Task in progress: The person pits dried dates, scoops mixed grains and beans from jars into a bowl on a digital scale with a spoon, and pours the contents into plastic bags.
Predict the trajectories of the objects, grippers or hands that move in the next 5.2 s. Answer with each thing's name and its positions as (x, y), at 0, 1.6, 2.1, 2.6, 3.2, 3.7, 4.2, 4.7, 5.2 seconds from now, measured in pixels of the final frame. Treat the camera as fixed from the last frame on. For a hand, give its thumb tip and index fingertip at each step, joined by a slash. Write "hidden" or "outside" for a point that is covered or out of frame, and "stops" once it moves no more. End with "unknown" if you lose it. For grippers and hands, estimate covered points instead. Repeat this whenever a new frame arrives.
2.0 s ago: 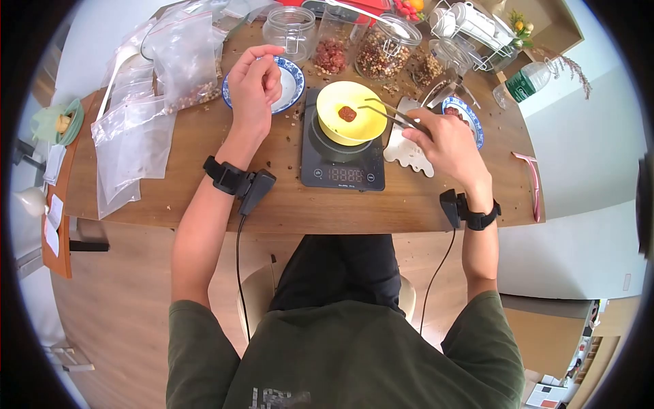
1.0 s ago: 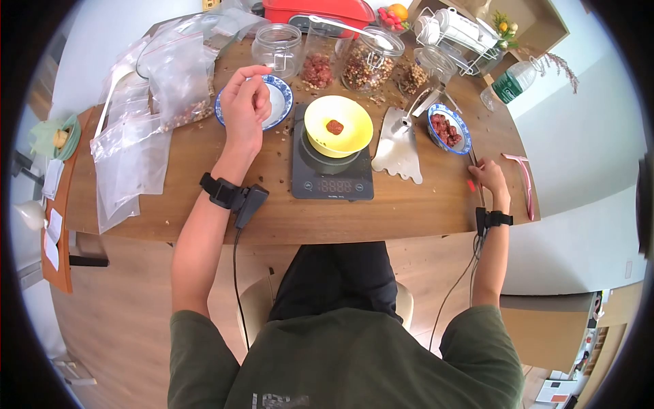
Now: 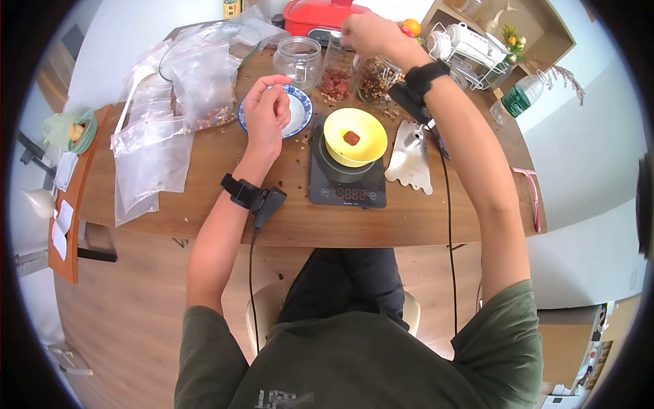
long white plastic spoon: (353, 36) (460, 73) (472, 80) (484, 85) (471, 80) (416, 121) (476, 61) (464, 75) (459, 76)
right hand: (343, 39)/(349, 35) (473, 65)/(464, 67) (496, 82)/(486, 79) (510, 96)/(501, 91) (516, 97)/(503, 90) (457, 107)/(441, 117) (521, 73)/(506, 70) (478, 62)/(474, 71) (479, 66)/(470, 70)

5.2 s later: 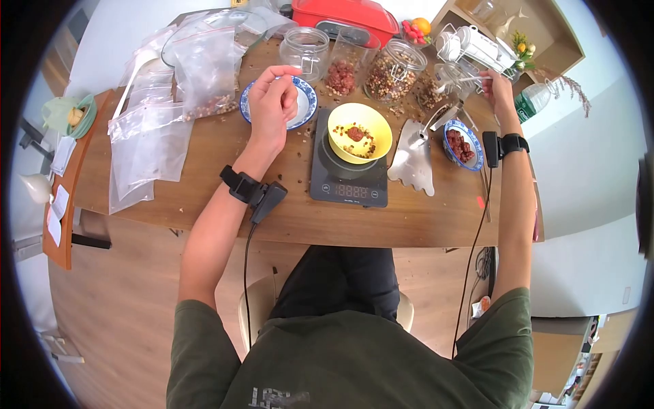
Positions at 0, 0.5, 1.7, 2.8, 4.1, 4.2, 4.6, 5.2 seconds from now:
long white plastic spoon: (468, 79) (482, 90) (428, 112) (439, 91) (403, 37) (394, 36) (385, 38) (345, 33)
left hand: (289, 79)/(299, 73) (290, 79)/(299, 73) (288, 77)/(299, 72) (396, 86)/(401, 72) (401, 21)/(399, 31) (389, 20)/(390, 28) (362, 20)/(370, 27) (306, 18)/(320, 24)
right hand: (488, 70)/(479, 73) (508, 97)/(499, 93) (470, 103)/(454, 110) (453, 95)/(450, 89) (532, 93)/(526, 87) (533, 92)/(527, 87) (511, 87)/(507, 78) (468, 101)/(475, 111)

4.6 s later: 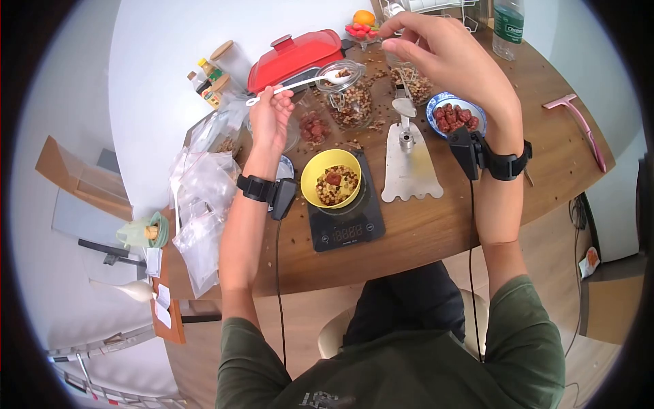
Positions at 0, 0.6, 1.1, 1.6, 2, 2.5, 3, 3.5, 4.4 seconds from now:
long white plastic spoon: (299, 84) (257, 117) (276, 187) (264, 168) (276, 76) (307, 83) (297, 81) (260, 97) (280, 187)
left hand: (269, 88)/(280, 87) (222, 134)/(234, 128) (246, 189)/(259, 187) (242, 172)/(254, 168) (259, 76)/(270, 74) (292, 78)/(301, 80) (271, 84)/(282, 85) (226, 117)/(238, 112) (268, 198)/(277, 192)
right hand: (388, 44)/(385, 34) (384, 92)/(405, 92) (366, 97)/(388, 93) (370, 96)/(387, 95) (369, 99)/(384, 98) (370, 99)/(383, 101) (370, 99)/(386, 99) (369, 97)/(388, 96) (368, 96)/(390, 94)

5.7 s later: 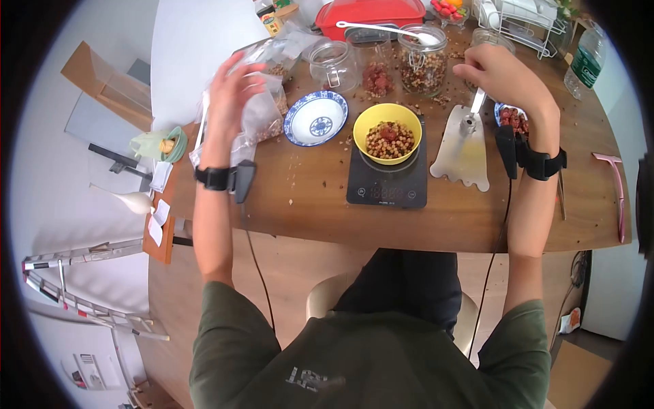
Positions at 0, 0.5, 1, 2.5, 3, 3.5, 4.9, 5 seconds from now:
yellow bowl: (387, 133) (387, 133) (387, 133) (387, 133) (387, 133) (387, 133) (387, 112) (387, 111)
clear zip bag: (227, 153) (227, 153) (215, 156) (344, 187) (352, 197) (332, 170) (362, 161) (363, 160)
left hand: (244, 66)/(246, 56) (218, 140)/(220, 131) (209, 130)/(208, 129) (309, 200)/(303, 103) (324, 213)/(332, 145) (323, 191)/(289, 117) (364, 179)/(334, 117) (365, 178)/(334, 117)
right hand: (459, 68)/(481, 76) (457, 68)/(483, 76) (459, 67)/(480, 74) (358, 186)/(371, 178) (360, 172)/(364, 164) (394, 94)/(405, 83) (407, 87)/(411, 85) (403, 88)/(407, 82)

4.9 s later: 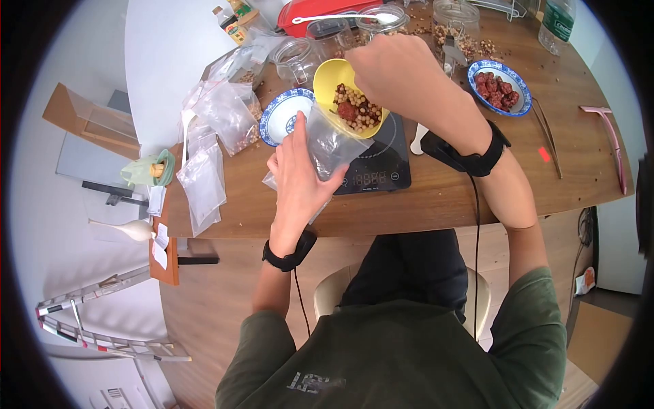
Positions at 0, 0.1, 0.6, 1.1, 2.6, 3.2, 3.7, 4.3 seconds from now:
yellow bowl: (350, 98) (349, 97) (325, 87) (290, 83) (347, 84) (360, 120) stops
clear zip bag: (327, 151) (327, 150) (323, 147) (308, 147) (225, 115) (224, 119) (230, 125) (230, 125)
left hand: (341, 169)/(299, 114) (342, 167)/(298, 113) (343, 158)/(286, 115) (333, 154)/(259, 126) (233, 114)/(190, 127) (230, 121)/(182, 127) (268, 82)/(261, 70) (276, 95)/(296, 107)
right hand: (364, 69)/(368, 66) (359, 71)/(363, 65) (344, 78)/(349, 70) (324, 86)/(286, 69) (378, 56)/(374, 49) (390, 99)/(387, 97) (376, 93)/(383, 79) (426, 31)/(431, 22)

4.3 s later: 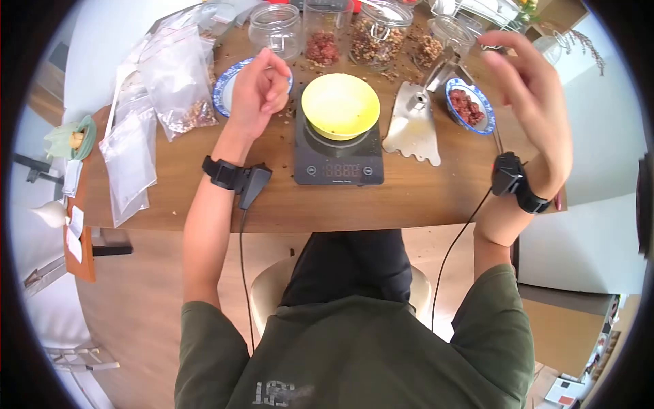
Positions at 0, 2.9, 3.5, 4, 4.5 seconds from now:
metal tweezers: (499, 141) (483, 102) (478, 99) (449, 99) (449, 100)
dried red date: hidden (460, 97) (448, 92) (420, 98) (419, 99)
right hand: (489, 57)/(485, 49) (484, 107)/(486, 99) (486, 106)/(484, 101) (459, 105)/(460, 103) (459, 106)/(460, 101)

